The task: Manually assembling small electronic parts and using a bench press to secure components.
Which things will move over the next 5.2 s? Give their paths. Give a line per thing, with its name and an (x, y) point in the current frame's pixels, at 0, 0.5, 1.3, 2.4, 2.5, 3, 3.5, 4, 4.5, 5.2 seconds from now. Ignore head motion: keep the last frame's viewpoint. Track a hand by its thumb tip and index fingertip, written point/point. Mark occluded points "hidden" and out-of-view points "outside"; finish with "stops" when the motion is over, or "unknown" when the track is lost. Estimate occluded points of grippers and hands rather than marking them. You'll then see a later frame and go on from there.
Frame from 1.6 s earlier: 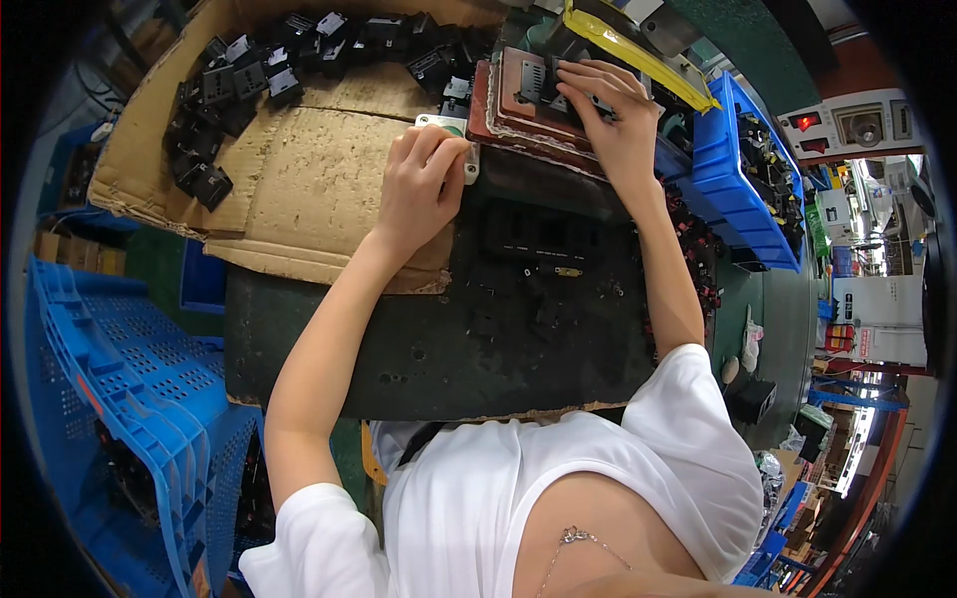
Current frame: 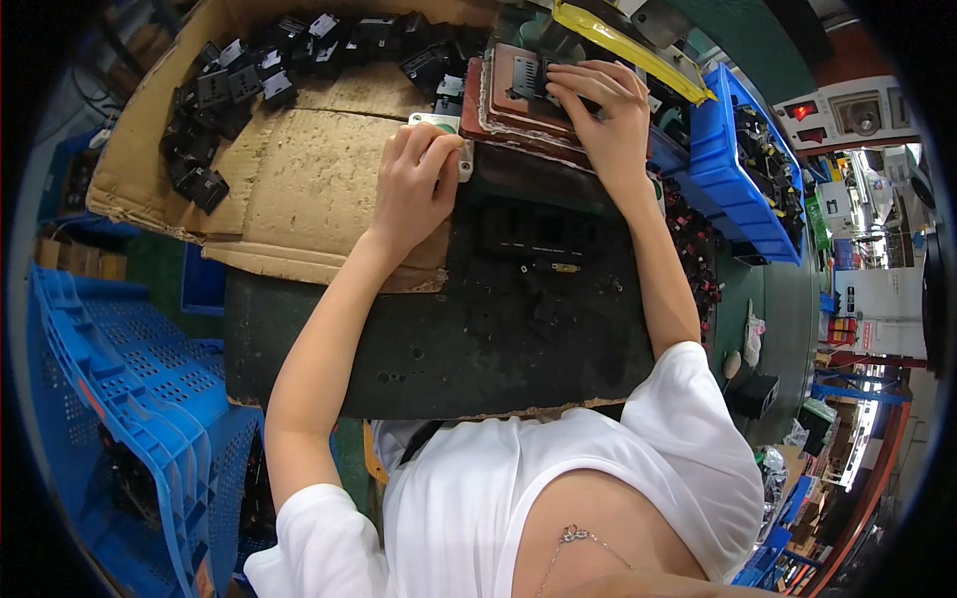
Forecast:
black inverter faceplate: (541, 81) (574, 90) hidden (567, 90) (564, 89) (576, 88) (558, 208) (547, 210) (537, 240) (543, 231)
left hand: (454, 154)/(459, 143) (448, 147)/(448, 134) (434, 145)/(430, 142) (444, 149)/(444, 123) (447, 150)/(450, 124) (467, 124)/(465, 107) (506, 211)/(486, 203) (483, 213)/(470, 206) (475, 210)/(447, 206) (446, 244)/(475, 202)
right hand: (563, 86)/(560, 75) (659, 193)/(661, 185) (647, 203)/(650, 191) (579, 129)/(592, 96) (553, 122)/(569, 71) (562, 121)/(577, 67) (584, 222)/(613, 181) (591, 225)/(605, 208) (592, 234)/(588, 221) (596, 223)/(582, 225)

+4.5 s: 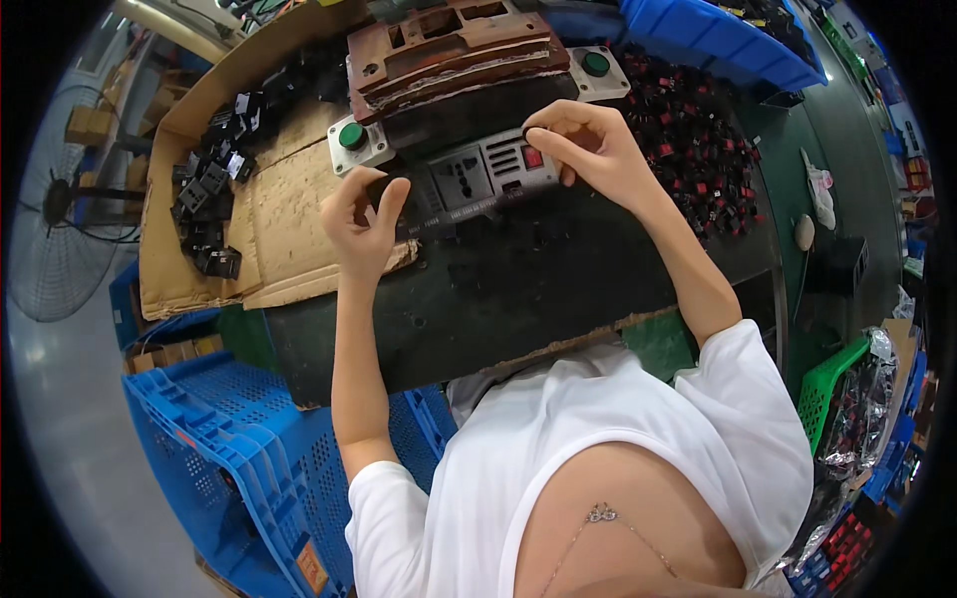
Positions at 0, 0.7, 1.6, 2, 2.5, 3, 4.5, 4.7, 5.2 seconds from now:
black inverter faceplate: (473, 178) (462, 170) (444, 182) (447, 182) (392, 206) (309, 294) hidden hidden hidden
black inverter faceplate: hidden hidden hidden hidden hidden hidden (480, 152) (462, 134) (464, 84)
left hand: (405, 181)/(383, 189) (356, 232)/(393, 176) (458, 207)/(445, 203) (453, 207)/(443, 205) (387, 226)/(368, 197) (244, 358)/(204, 291) (192, 179)/(180, 187) (202, 174)/(186, 179) (176, 175)/(172, 180)
right hand: (529, 144)/(524, 132) (532, 131)/(520, 140) (528, 136)/(504, 143) (528, 136)/(506, 138) (551, 99)/(505, 113) (534, 106)/(495, 131) (507, 148)/(502, 135) (515, 133)/(501, 119) (525, 104)/(488, 79)

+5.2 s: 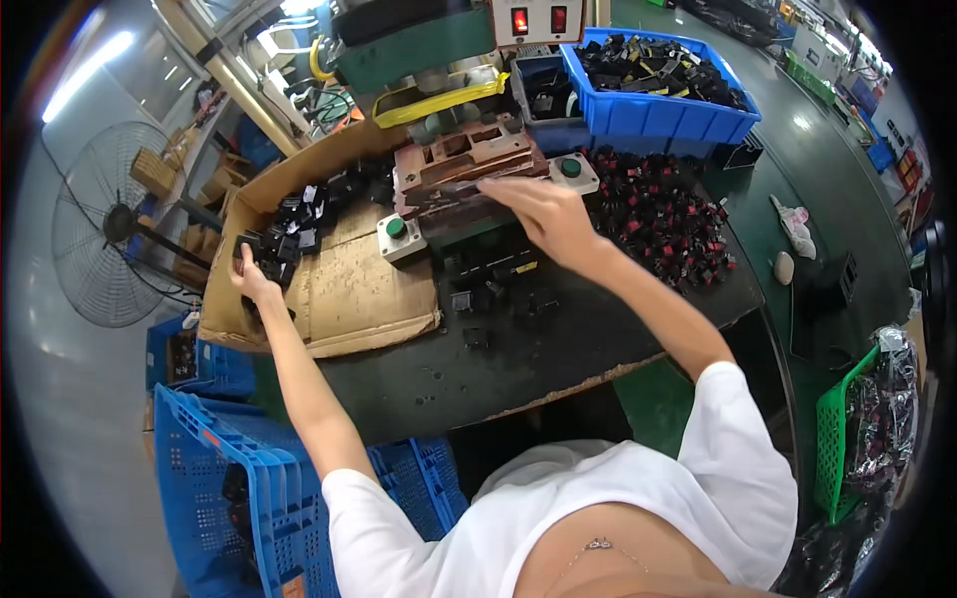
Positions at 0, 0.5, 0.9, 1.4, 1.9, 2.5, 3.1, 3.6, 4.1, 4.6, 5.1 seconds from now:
black inverter faceplate: (467, 190) (456, 151) stops
black square power socket: (248, 248) (262, 214) (366, 150) (441, 137) (450, 136) (451, 138) (446, 143) stops
red rocker switch: hidden hidden hidden hidden hidden (627, 216) (609, 187) (595, 177) (583, 192) (581, 192) (566, 215)
left hand: (241, 245)/(235, 249) (243, 208)/(260, 201) (360, 160)/(350, 137) (425, 162)/(434, 124) (439, 160)/(428, 127) (422, 153)/(425, 128) (435, 158)/(432, 134) (372, 218)/(357, 199) (353, 262)/(339, 253) (358, 257)/(347, 247) (371, 252)/(364, 244)
right hand: (512, 204)/(483, 186) (470, 153)/(469, 137) (562, 159)/(557, 152) (609, 166)/(607, 160) (611, 166)/(612, 161) (624, 214)/(616, 194) (606, 197)/(594, 181) (590, 191)/(581, 175) (585, 205)/(568, 181) (585, 202)/(575, 182) (576, 224)/(558, 202)

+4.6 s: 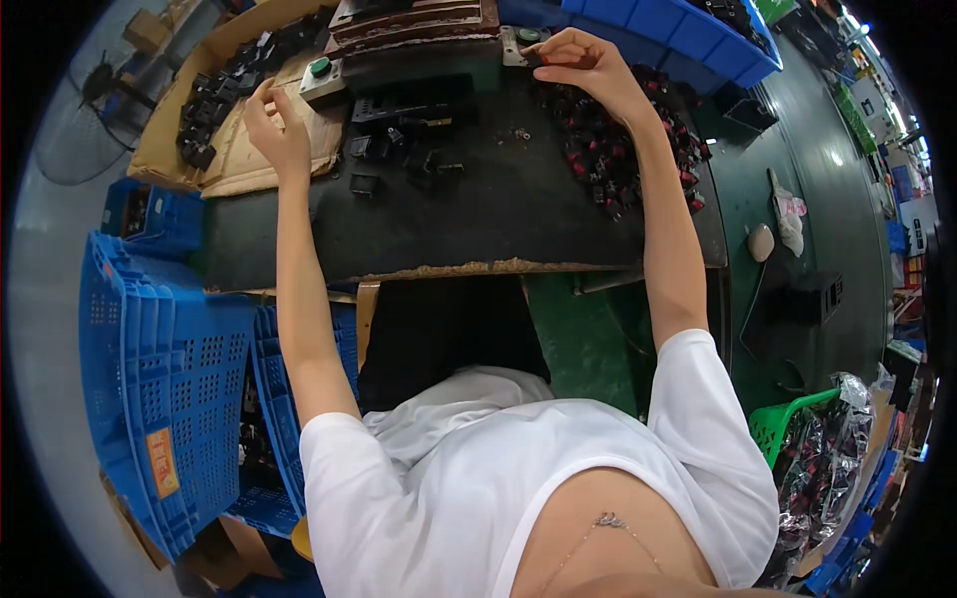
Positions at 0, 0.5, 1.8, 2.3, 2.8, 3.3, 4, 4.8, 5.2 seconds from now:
red rocker switch: (534, 60) (510, 80) outside outside stops
small black socket insert: (393, 144) (393, 144) (388, 142) (337, 27) (361, 2) (362, 2) (360, 3) (364, 2) (373, 1)
left hand: (280, 88)/(274, 78) (292, 83)/(289, 76) (400, 154)/(394, 137) (336, 39)/(326, 33) (378, 1)/outside (380, 3)/outside (371, 8)/outside (363, 11)/outside (315, 71)/(311, 74)
right hand: (539, 75)/(534, 52) (522, 95)/(508, 68) outside (524, 18)/(519, 11) (540, 59)/(530, 40) (539, 59)/(526, 39) (534, 58)/(527, 40) (542, 50)/(537, 43) (541, 54)/(541, 46)

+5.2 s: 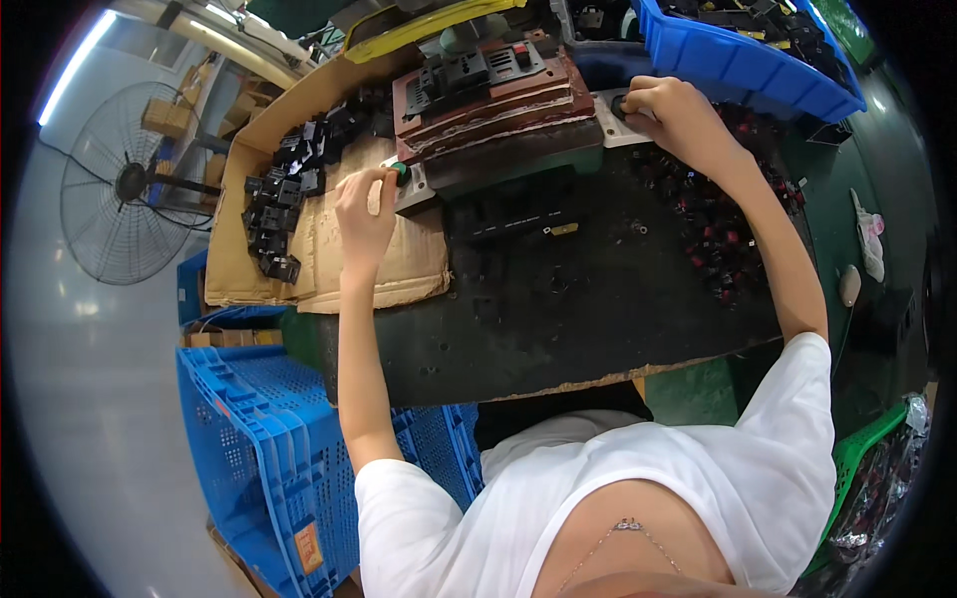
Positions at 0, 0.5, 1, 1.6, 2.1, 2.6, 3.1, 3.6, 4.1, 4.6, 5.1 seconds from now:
black inverter faceplate: (473, 76) (473, 76) (473, 76) (468, 79) (462, 121) (522, 222) (528, 225) (516, 222) (515, 222) (526, 237) (520, 227)
black square power socket: (465, 72) (465, 72) (465, 72) hidden hidden (530, 201) (530, 208) (509, 203) (501, 202) (525, 231) (523, 224)
red rocker switch: (522, 55) (522, 55) (522, 55) hidden hidden hidden (569, 214) (571, 198) (570, 204) (591, 224) (590, 219)
small black socket insert: (432, 84) (432, 84) (432, 84) hidden hidden (490, 212) (481, 221) (454, 220) (446, 221) (468, 237) (463, 227)
left hand: (389, 172)/(385, 175) (395, 166)/(389, 174) (391, 176)/(388, 167) (404, 193)/(400, 179) (407, 192)/(395, 176) (504, 233)/(473, 232) (500, 240)/(465, 244) (483, 232)/(444, 239) (470, 225)/(438, 234) (445, 275)/(451, 205) (451, 282)/(464, 213)
right hand: (633, 117)/(632, 107) (635, 114)/(632, 106) (634, 115)/(632, 106) (470, 96)/(456, 62) (470, 147)/(430, 106) (569, 211)/(570, 143) (585, 211)/(577, 176) (587, 206)/(578, 159) (582, 212)/(573, 166) (586, 197)/(582, 209) (587, 190)/(596, 215)

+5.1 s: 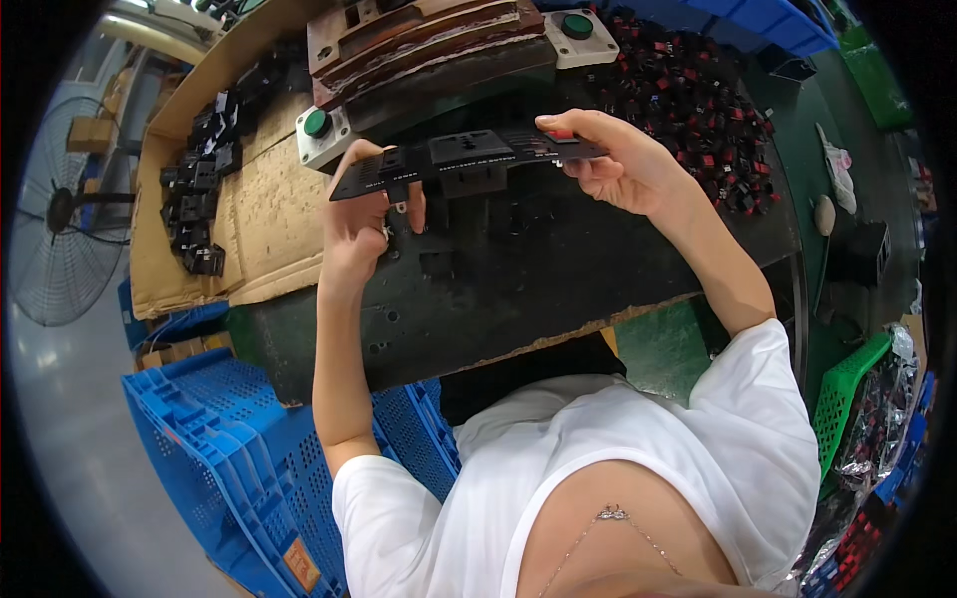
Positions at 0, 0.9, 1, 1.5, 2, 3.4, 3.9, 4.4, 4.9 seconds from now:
black inverter faceplate: (467, 158) (267, 234) (224, 276) (143, 454) (162, 503) hidden hidden hidden hidden
black inverter faceplate: hidden hidden hidden hidden hidden (459, 154) (456, 150) (432, 150) (366, 9)
black square power socket: (470, 154) (264, 203) (219, 252) (132, 462) (163, 495) hidden hidden hidden hidden
red rocker switch: (559, 135) (364, 122) (297, 157) (139, 380) hidden hidden hidden hidden hidden
small black socket insert: (395, 167) (199, 276) (166, 325) hidden hidden hidden hidden hidden hidden
black square power socket: hidden hidden hidden hidden hidden (194, 237) (210, 160) (298, 140) (256, 155)
left hand: (388, 236)/(395, 153) (284, 281)/(231, 254) (231, 320)/(194, 290) (160, 495)/(129, 460) (174, 528)/(140, 488) (197, 249)/(191, 240) (185, 187)/(199, 165) (264, 151)/(297, 133) (250, 168)/(261, 152)
right hand: (543, 111)/(556, 139) (553, 82)/(525, 124) (544, 83)/(520, 122) (539, 75)/(522, 106) (520, 124)/(513, 134) (512, 155)/(497, 132) (488, 156)/(488, 141) (459, 153)/(457, 139) (427, 9)/outside

